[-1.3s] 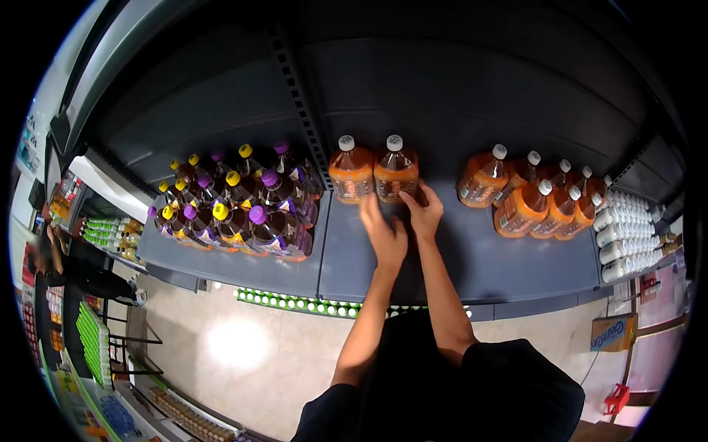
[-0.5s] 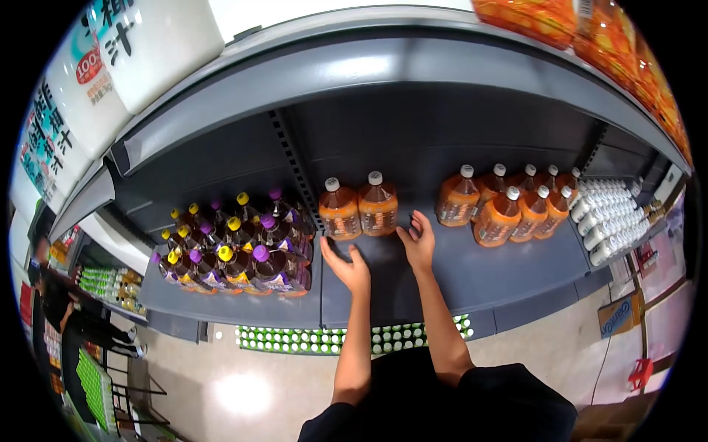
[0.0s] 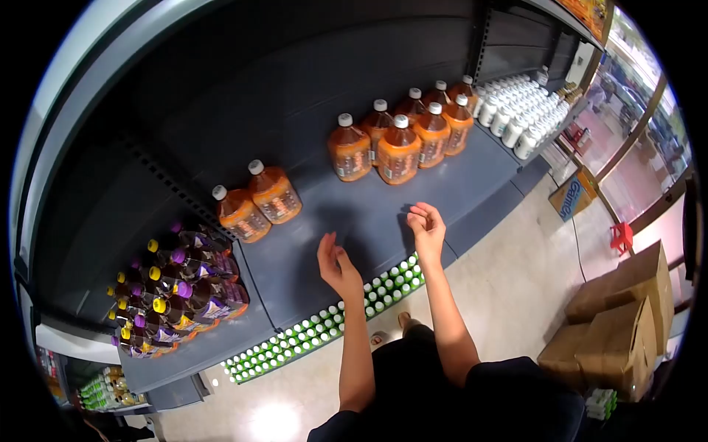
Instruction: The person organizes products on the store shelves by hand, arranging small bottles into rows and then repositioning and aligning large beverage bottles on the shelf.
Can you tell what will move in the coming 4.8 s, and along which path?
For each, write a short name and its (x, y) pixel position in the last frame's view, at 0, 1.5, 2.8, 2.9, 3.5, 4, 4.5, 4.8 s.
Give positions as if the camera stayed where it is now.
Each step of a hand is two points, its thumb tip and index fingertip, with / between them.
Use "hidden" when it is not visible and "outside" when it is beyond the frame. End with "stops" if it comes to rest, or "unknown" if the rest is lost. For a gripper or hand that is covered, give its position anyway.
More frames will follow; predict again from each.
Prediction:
large orange tea bottle with white cap: (398, 152) (397, 164) (249, 233) stops
left hand: (338, 248)/(328, 235) (399, 189)/(376, 174) (258, 257)/(228, 255) (258, 257)/(228, 256) (259, 263)/(231, 255) (266, 257)/(233, 254) (262, 257)/(247, 250) (316, 217)/(307, 206)
right hand: (409, 215)/(415, 203) (407, 180)/(411, 160) (265, 248)/(267, 231) (264, 249)/(265, 230) (261, 253)/(264, 232) (265, 247)/(267, 229) (299, 216)/(301, 200) (357, 180)/(363, 164)

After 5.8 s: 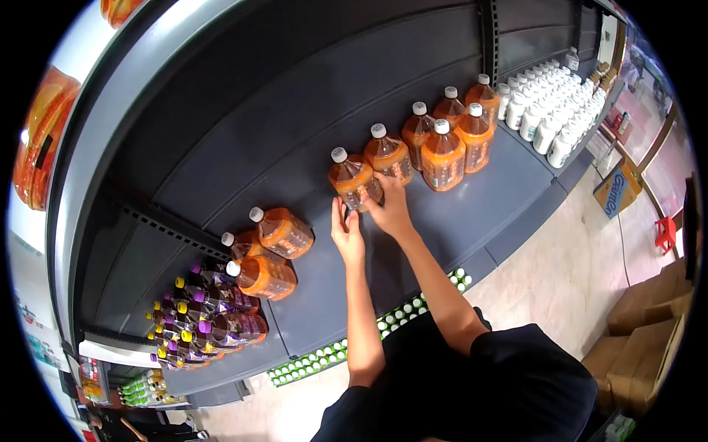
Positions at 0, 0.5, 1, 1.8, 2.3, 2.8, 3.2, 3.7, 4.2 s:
large orange tea bottle with white cap: (355, 180) (354, 180) (350, 195) (371, 207) (335, 232) (320, 254) (308, 269) (305, 270) (286, 263)
left hand: (353, 210)/(335, 197) (358, 207)/(337, 191) (349, 227)/(333, 211) (366, 235)/(344, 214) (355, 256)/(308, 246) (340, 279)/(295, 273) (322, 287)/(281, 286) (313, 288)/(274, 285) (296, 292)/(275, 284)
right hand: (364, 198)/(380, 168) (378, 193)/(376, 175) (361, 211)/(366, 186) (381, 215)/(385, 186) (354, 235)/(349, 207) (343, 258)/(330, 229) (328, 275)/(312, 243) (325, 279)/(307, 245) (303, 272)/(301, 245)

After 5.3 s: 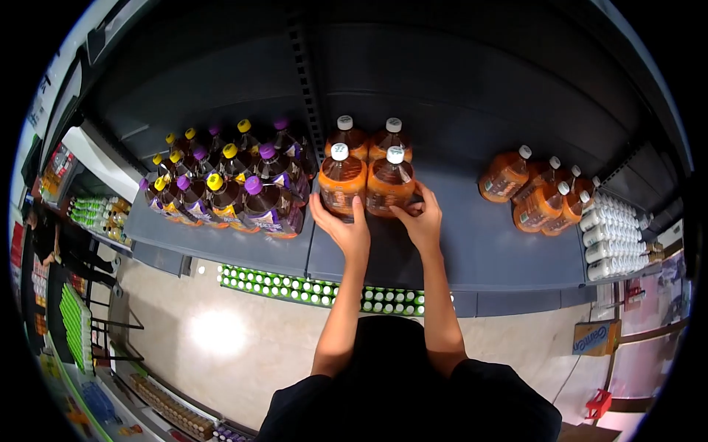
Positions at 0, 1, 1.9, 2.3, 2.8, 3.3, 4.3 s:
large orange tea bottle with white cap: (540, 207) (540, 207) (540, 206) (535, 209) (521, 218) (452, 209) (341, 217)
left hand: (357, 198)/(316, 192) (527, 227)/(525, 208) (533, 228)/(531, 204) (527, 227)/(525, 204) (519, 236)/(513, 217) (444, 232)/(435, 212) (321, 236)/(315, 219)
right hand: (394, 207)/(414, 180) (550, 226)/(564, 224) (543, 223)/(561, 217) (539, 222)/(556, 216) (524, 235)/(537, 226) (457, 232)/(474, 216) (342, 239)/(364, 225)

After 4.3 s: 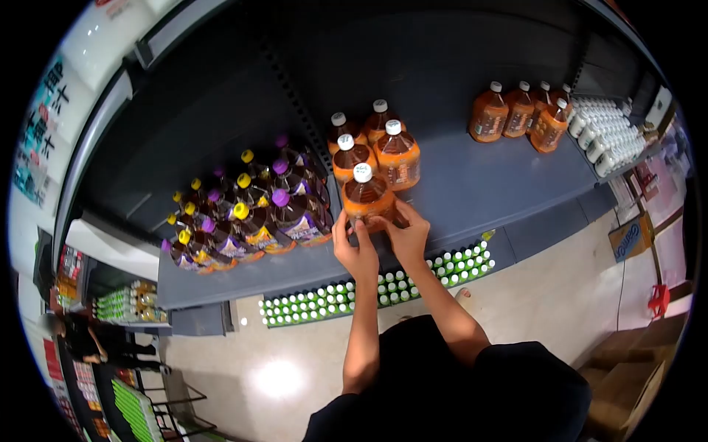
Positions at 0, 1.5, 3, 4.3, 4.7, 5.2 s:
large orange tea bottle with white cap: (488, 114) (488, 114) (490, 114) (507, 151) (478, 170) (431, 204)
left hand: (358, 219)/(346, 208) (364, 221)/(331, 217) (500, 131)/(481, 117) (507, 169)/(495, 144) (474, 191)/(459, 164) (426, 223)/(406, 208)
right hand: (377, 216)/(391, 198) (398, 210)/(412, 187) (505, 127)/(512, 114) (507, 164)/(523, 140) (475, 189)/(491, 155) (429, 223)/(441, 185)

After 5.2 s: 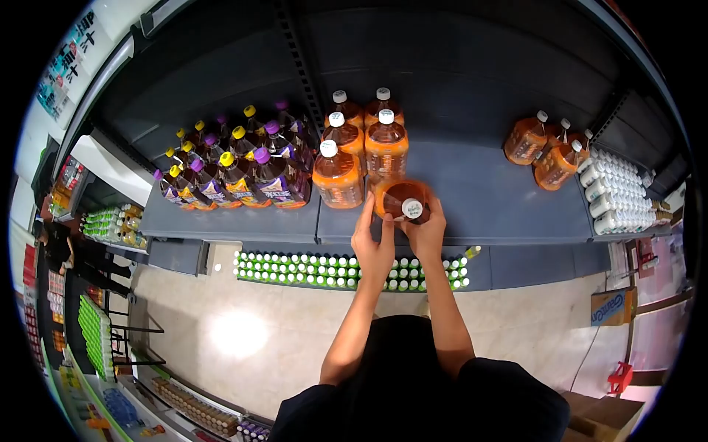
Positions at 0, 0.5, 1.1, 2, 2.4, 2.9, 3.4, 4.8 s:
large orange tea bottle with white cap: (402, 200) (388, 188) (384, 171) stops
left hand: (388, 216)/(374, 196) (371, 205)/(359, 188) (342, 193)/(314, 183) (362, 191)/(319, 182) (364, 192)/(321, 184) (347, 195)/(307, 191) (381, 187)/(361, 169) (566, 179)/(558, 158)
right hand: (394, 217)/(418, 184) (380, 206)/(409, 174) (390, 187)/(407, 170) (386, 200)/(405, 170) (388, 199)/(407, 169) (393, 202)/(419, 167) (499, 186)/(500, 174) (564, 179)/(586, 183)

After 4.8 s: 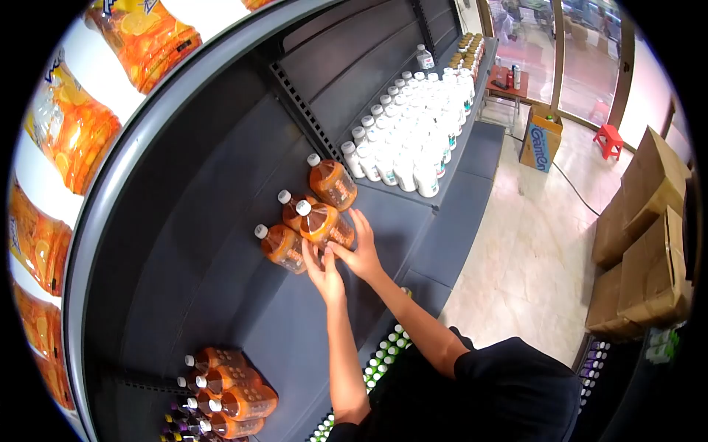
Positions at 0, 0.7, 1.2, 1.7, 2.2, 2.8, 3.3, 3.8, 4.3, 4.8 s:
large orange tea bottle with white cap: (325, 227) (328, 229) (361, 250) (327, 304) (286, 385) outside outside (260, 441) (260, 436) (256, 431)
left hand: (327, 248)/(306, 238) (340, 256)/(319, 240) (401, 290)/(385, 267) (367, 359)/(344, 339) (297, 410)/(247, 411) outside outside outside outside outside/(237, 439)
right hand: (330, 245)/(352, 210) (324, 251)/(346, 216) (352, 272)/(374, 240) (325, 334)/(342, 289) (300, 427)/(284, 376) outside outside outside/(253, 433) outside/(255, 428) outside/(254, 423)

